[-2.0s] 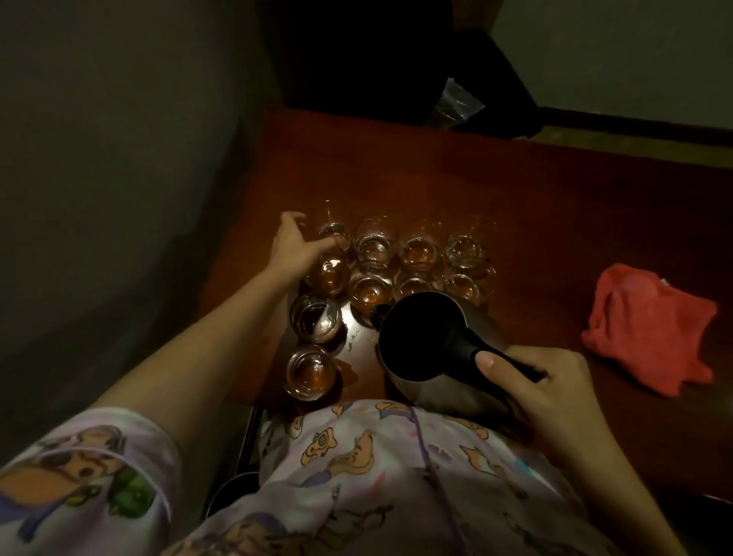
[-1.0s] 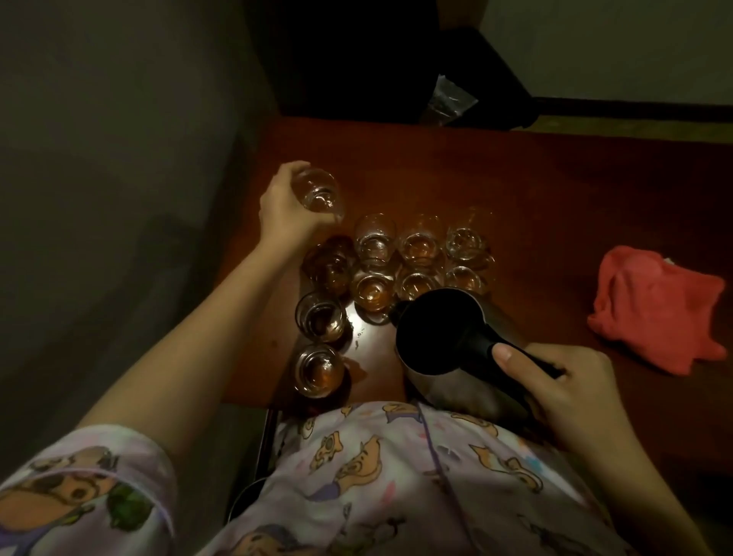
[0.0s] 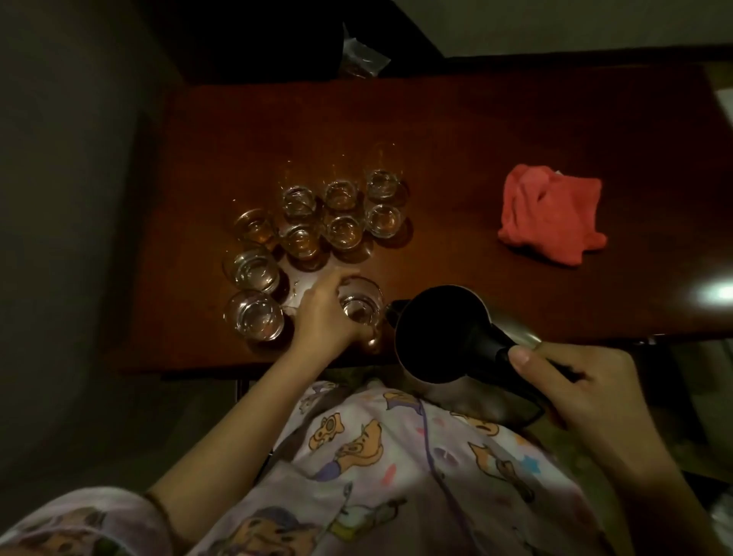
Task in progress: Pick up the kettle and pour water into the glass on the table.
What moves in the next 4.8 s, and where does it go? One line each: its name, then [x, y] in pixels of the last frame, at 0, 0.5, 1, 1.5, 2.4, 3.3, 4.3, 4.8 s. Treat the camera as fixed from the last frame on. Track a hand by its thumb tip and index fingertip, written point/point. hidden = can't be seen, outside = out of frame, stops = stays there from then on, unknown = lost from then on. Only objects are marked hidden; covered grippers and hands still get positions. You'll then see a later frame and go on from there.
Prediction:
steel kettle with black lid and handle: [467, 353] [479, 356] [487, 352] [487, 357] [479, 373] [485, 368] [503, 371] [498, 370]
clear drinking glass: [357, 304] [374, 318] [379, 319] [378, 323] [371, 331] [374, 330] [389, 333] [384, 331]
left hand: [374, 333]/[359, 271] [393, 349]/[372, 290] [396, 352]/[381, 291] [397, 358]/[380, 296] [389, 366]/[374, 303] [392, 366]/[377, 305] [402, 368]/[390, 308] [397, 367]/[387, 307]
right hand: [513, 358]/[527, 389] [534, 354]/[531, 402] [520, 358]/[553, 403] [519, 364]/[548, 405] [506, 381]/[535, 420] [513, 375]/[540, 415] [531, 380]/[561, 419] [521, 377]/[563, 420]

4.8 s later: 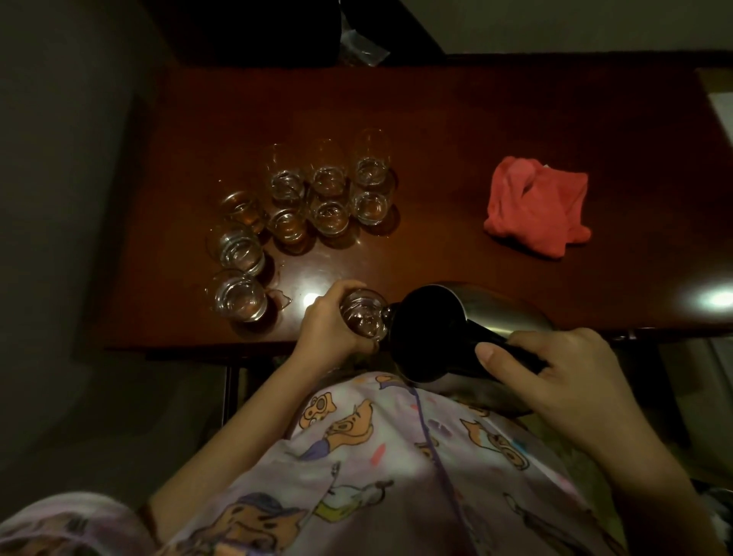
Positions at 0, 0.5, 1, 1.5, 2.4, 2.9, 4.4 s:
steel kettle with black lid and handle: [463, 345] [459, 344] [453, 336] [448, 325] [350, 234] [332, 199] [369, 222]
clear drinking glass: [363, 313] [363, 312] [360, 309] [357, 303] [245, 165] [209, 146] [232, 169]
left hand: [374, 348]/[366, 289] [375, 349]/[364, 287] [372, 344]/[361, 283] [369, 334]/[355, 277] [261, 180]/[225, 121] [220, 146]/[192, 102] [302, 182]/[268, 162]
right hand: [482, 349]/[524, 395] [487, 345]/[530, 392] [477, 334]/[522, 379] [479, 321]/[509, 367] [399, 215]/[414, 274] [373, 180]/[401, 237] [403, 201]/[435, 262]

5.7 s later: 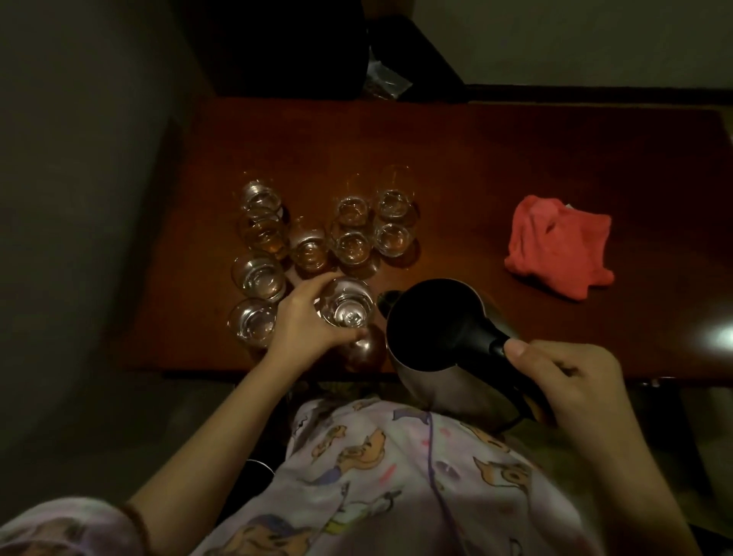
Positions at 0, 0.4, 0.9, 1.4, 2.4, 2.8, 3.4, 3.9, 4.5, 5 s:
steel kettle with black lid and handle: [456, 350] [456, 347] [458, 344] [457, 347] [452, 360] [454, 369] stops
clear drinking glass: [346, 304] [357, 307] [369, 310] [367, 315] [362, 325] [362, 327] [363, 331] stops
left hand: [366, 332]/[342, 275] [376, 336]/[356, 279] [388, 341]/[373, 284] [385, 347]/[369, 291] [377, 356]/[362, 300] [379, 360]/[362, 302] [380, 363]/[359, 305] [381, 364]/[360, 305] [384, 364]/[364, 308] [385, 366]/[368, 310]
right hand: [509, 349]/[526, 392] [498, 341]/[529, 386] [487, 336]/[527, 384] [483, 342]/[516, 384] [466, 357]/[510, 401] [476, 356]/[504, 401] [476, 366]/[507, 409] [469, 369]/[527, 411] [463, 389]/[527, 411] [478, 372]/[525, 411]

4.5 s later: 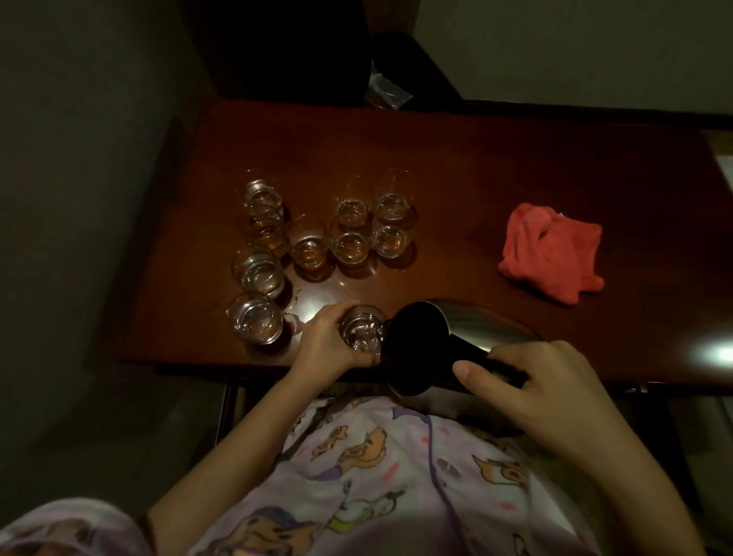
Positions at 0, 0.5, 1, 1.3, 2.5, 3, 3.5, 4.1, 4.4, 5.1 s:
steel kettle with black lid and handle: [454, 362] [452, 361] [448, 326] [436, 293] [430, 273] [427, 284] [429, 295] [428, 327] [442, 347] [465, 365]
clear drinking glass: [363, 330] [363, 331] [350, 302] [328, 257] [310, 198] stops
clear drinking glass: [309, 245] [309, 245] [309, 245] [309, 245] [309, 245] [309, 245] [308, 246] [340, 292] [359, 314] [377, 322]
left hand: [381, 359]/[362, 304] [381, 362]/[365, 307] [370, 329]/[345, 274] [353, 280]/[323, 226] [321, 215]/[302, 175] [330, 222]/[302, 188] [322, 260]/[305, 209] [348, 319]/[340, 257] [368, 349]/[363, 287] [385, 359]/[382, 298]
right hand: [458, 374]/[520, 400] [474, 359]/[518, 400] [501, 323]/[511, 373] [486, 289]/[491, 336] [474, 267]/[487, 316] [468, 279]/[481, 329] [469, 290]/[480, 341] [469, 315]/[490, 357] [478, 333]/[512, 382] [478, 342]/[527, 393]

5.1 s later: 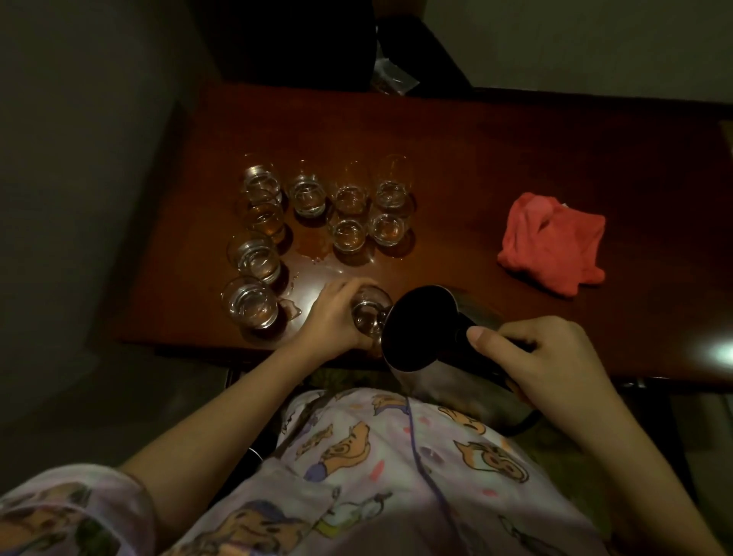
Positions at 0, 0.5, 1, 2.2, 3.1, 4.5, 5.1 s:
steel kettle with black lid and handle: [449, 351] [440, 349] [441, 355] [457, 326] [398, 310] [406, 310] [387, 307]
clear drinking glass: [370, 310] [363, 308] [361, 313] [359, 290] [322, 277] [333, 277] [316, 274]
left hand: [377, 345]/[376, 285] [373, 344]/[370, 280] [371, 347]/[368, 285] [367, 333]/[364, 271] [346, 332]/[350, 264] [356, 334]/[358, 269] [341, 328]/[345, 264]
right hand: [463, 328]/[510, 380] [456, 330]/[496, 383] [457, 345]/[496, 394] [463, 289]/[529, 339] [407, 270]/[463, 337] [408, 287]/[475, 343] [384, 277]/[453, 336]

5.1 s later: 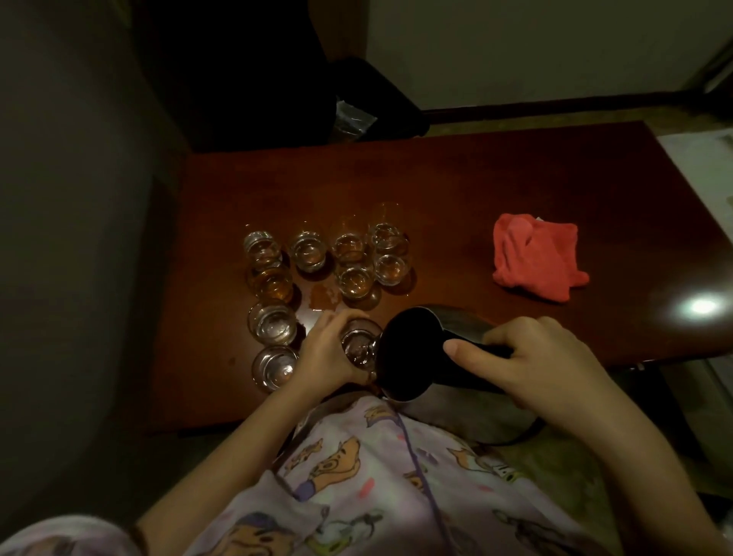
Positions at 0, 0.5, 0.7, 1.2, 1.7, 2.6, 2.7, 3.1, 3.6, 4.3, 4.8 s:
steel kettle with black lid and handle: [447, 370] [446, 372] [449, 368] [449, 361] [440, 352] [438, 351] [441, 353] [411, 341] [405, 328] [408, 304] [413, 298]
clear drinking glass: [361, 343] [361, 346] [363, 344] [364, 339] [361, 334] [360, 334] [357, 333] [331, 310] [323, 285] [317, 285] [313, 285]
left hand: [377, 379]/[368, 317] [378, 383]/[371, 320] [377, 382]/[372, 319] [377, 376]/[371, 314] [373, 371]/[367, 309] [371, 370]/[367, 311] [369, 370]/[364, 311] [351, 347]/[338, 289] [335, 316]/[326, 261] [322, 308]/[311, 256] [359, 237]/[333, 199]
right hand: [441, 347]/[509, 385] [441, 351]/[506, 388] [442, 347]/[504, 385] [443, 339]/[502, 381] [434, 331]/[497, 368] [433, 324]/[504, 354] [437, 320]/[509, 353] [446, 329]/[482, 371] [446, 321]/[469, 370] [445, 296]/[469, 344] [448, 289]/[474, 340]

